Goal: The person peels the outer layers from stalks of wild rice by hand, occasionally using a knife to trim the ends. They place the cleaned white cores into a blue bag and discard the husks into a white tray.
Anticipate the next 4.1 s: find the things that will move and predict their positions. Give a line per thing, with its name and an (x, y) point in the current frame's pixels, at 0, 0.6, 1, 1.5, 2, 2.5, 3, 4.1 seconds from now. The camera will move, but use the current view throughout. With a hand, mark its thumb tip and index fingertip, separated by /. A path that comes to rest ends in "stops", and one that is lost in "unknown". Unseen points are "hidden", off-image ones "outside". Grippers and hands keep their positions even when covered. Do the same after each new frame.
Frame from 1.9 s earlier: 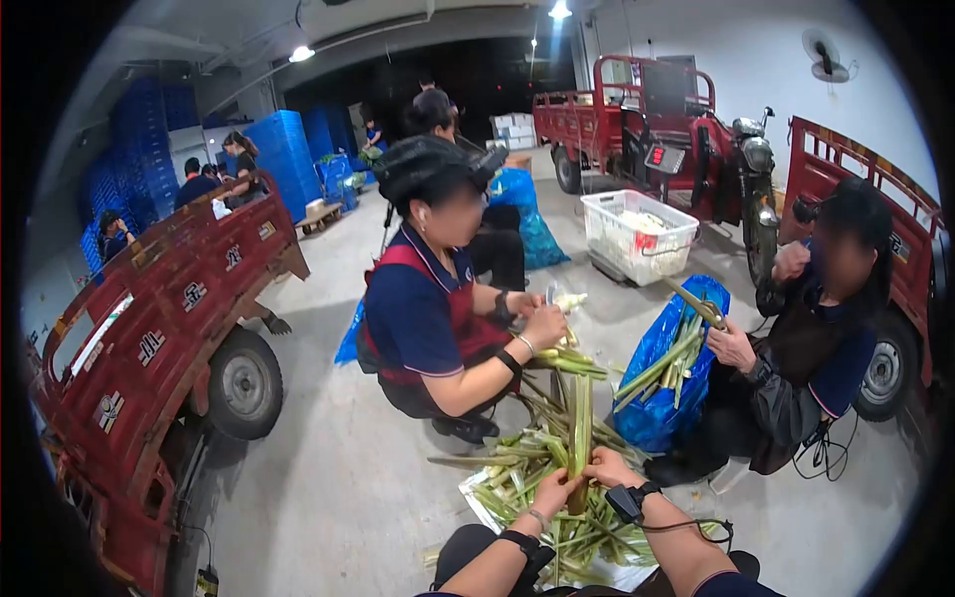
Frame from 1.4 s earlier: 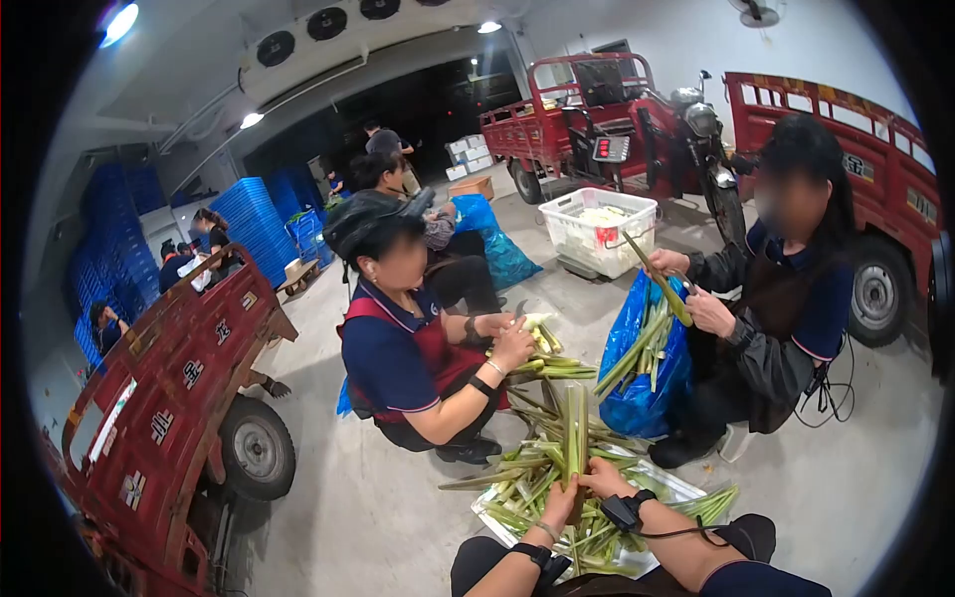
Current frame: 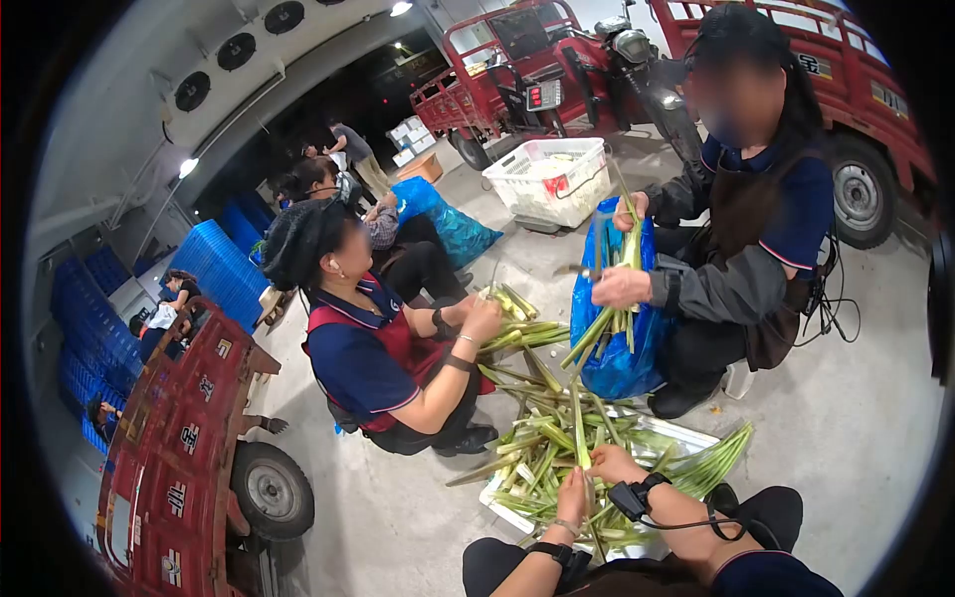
wild rice stalk with white core: (582, 445) (578, 445) (553, 448) (555, 457) (562, 462) (567, 453) stops
left hand: (577, 468)/(588, 470) (570, 477)/(567, 476) (542, 475)/(548, 475) (544, 483)/(542, 476) (576, 492)/(553, 478) (572, 480)/(568, 482) (569, 476)/(572, 484) (556, 472)/(556, 466)
right hand: (584, 469)/(592, 459) (571, 478)/(580, 478) (558, 470)/(557, 465) (554, 476)/(553, 468) (564, 470)/(563, 467) (564, 456)/(562, 445) (572, 460)/(571, 448) (567, 458)/(567, 455)

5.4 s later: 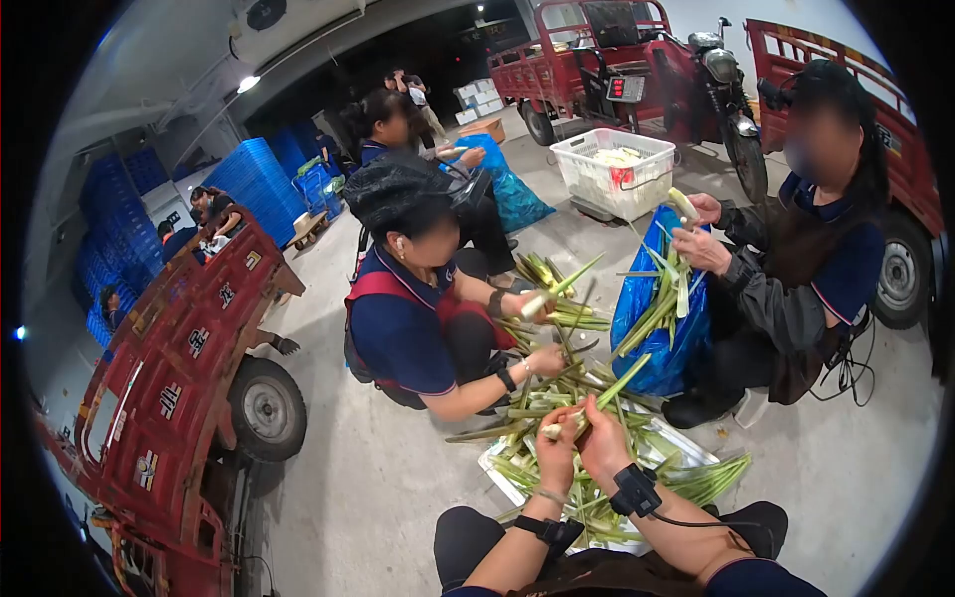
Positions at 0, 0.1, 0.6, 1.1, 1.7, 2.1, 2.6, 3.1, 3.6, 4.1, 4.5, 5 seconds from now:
wild rice stalk with white core: (575, 419) (572, 425) (506, 426) (549, 412) (555, 408) (542, 409) (532, 413) (544, 425) (539, 432) (545, 433) (519, 429) (544, 425)
left hand: (570, 418)/(573, 412) (561, 417)/(569, 412) (471, 416)/(507, 409) (535, 409)/(561, 400) (555, 416)/(565, 409) (544, 418)/(553, 410) (527, 421)/(538, 412) (533, 427)/(549, 416) (527, 432)/(546, 423) (531, 426)/(549, 420) (500, 419)/(520, 412) (535, 422)/(548, 414)
right hand: (597, 395)/(583, 406) (598, 397)/(585, 406) (584, 441)/(589, 433) (568, 435)/(573, 416) (563, 438)/(573, 430) (556, 441)/(565, 436) (552, 432)/(555, 427) (554, 441)/(560, 433) (546, 448)/(553, 444) (555, 443)/(562, 442) (555, 490)/(555, 485) (552, 438)/(558, 430)

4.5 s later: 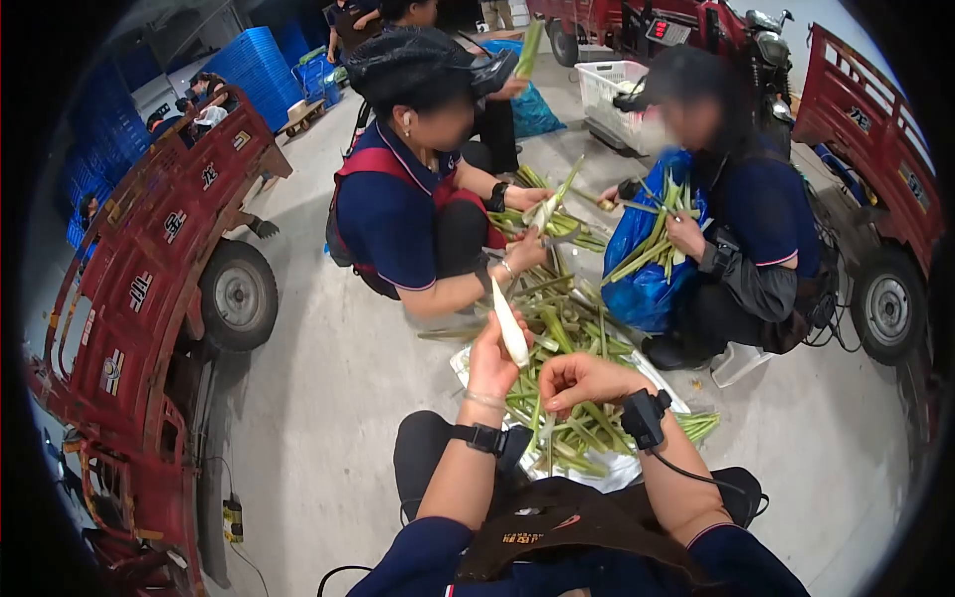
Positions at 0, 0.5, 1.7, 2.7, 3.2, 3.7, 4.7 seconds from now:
wild rice stalk with white core: (510, 327) (541, 327) (530, 334) (545, 324) (543, 330) (533, 329) (530, 327)
left hand: (492, 313)/(514, 309) (531, 321)/(546, 316) (520, 321)/(532, 317) (542, 327)/(544, 317) (537, 331)/(541, 323) (522, 323)/(530, 315) (516, 313)/(521, 311)
right hand: (547, 400)/(547, 394) (547, 342)/(553, 335) (546, 373)/(554, 365) (551, 346)/(558, 337) (546, 351)/(556, 345) (553, 337)/(557, 328) (550, 350)/(551, 340)

